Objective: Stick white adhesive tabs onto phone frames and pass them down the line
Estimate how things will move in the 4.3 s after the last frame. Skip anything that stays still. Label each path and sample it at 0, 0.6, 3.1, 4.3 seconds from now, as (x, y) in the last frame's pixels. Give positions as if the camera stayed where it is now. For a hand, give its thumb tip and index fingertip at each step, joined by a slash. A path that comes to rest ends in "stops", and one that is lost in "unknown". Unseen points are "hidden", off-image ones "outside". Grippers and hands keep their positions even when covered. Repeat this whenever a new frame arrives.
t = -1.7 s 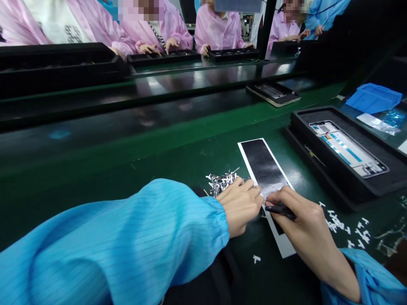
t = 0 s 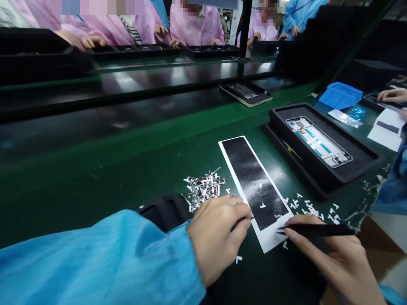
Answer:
black tweezers: (316, 230) (324, 219) (329, 225) (336, 273)
small thin flex strip: (244, 219) hidden (270, 228) (265, 232)
left hand: (248, 215)/(252, 229) (279, 243)/(274, 242) (272, 238)/(278, 239) (252, 225)/(256, 237)
right hand: (300, 236)/(288, 233) (298, 218)/(297, 217) (299, 221)/(296, 221) (284, 250)/(280, 270)

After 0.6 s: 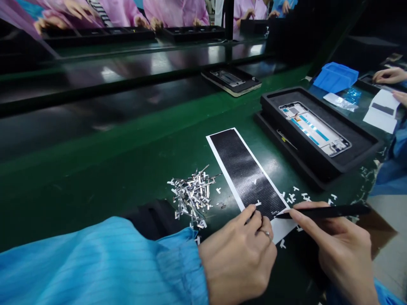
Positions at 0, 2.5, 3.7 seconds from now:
black tweezers: (323, 213) (329, 221) (344, 291)
small thin flex strip: hidden (265, 228) (257, 245)
left hand: (275, 245)/(270, 241) (268, 238)/(274, 240) (241, 239)/(243, 260)
right hand: (295, 213)/(294, 212) (296, 218)/(293, 218) (280, 262)/(276, 287)

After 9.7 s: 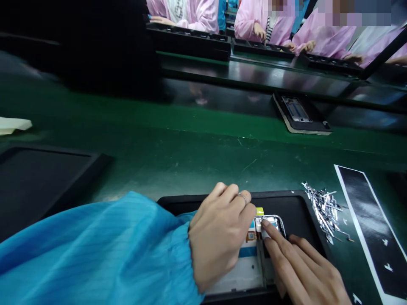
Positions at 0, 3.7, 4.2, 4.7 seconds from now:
black foam tray with phone frame: hidden (230, 112) (242, 144) (263, 197)
black tweezers: hidden outside outside (339, 257)
left hand: (250, 211)/(249, 224) (195, 98)/(199, 90) unknown
right hand: (285, 259)/(262, 244) outside outside/(402, 269) (359, 249)/(350, 260)

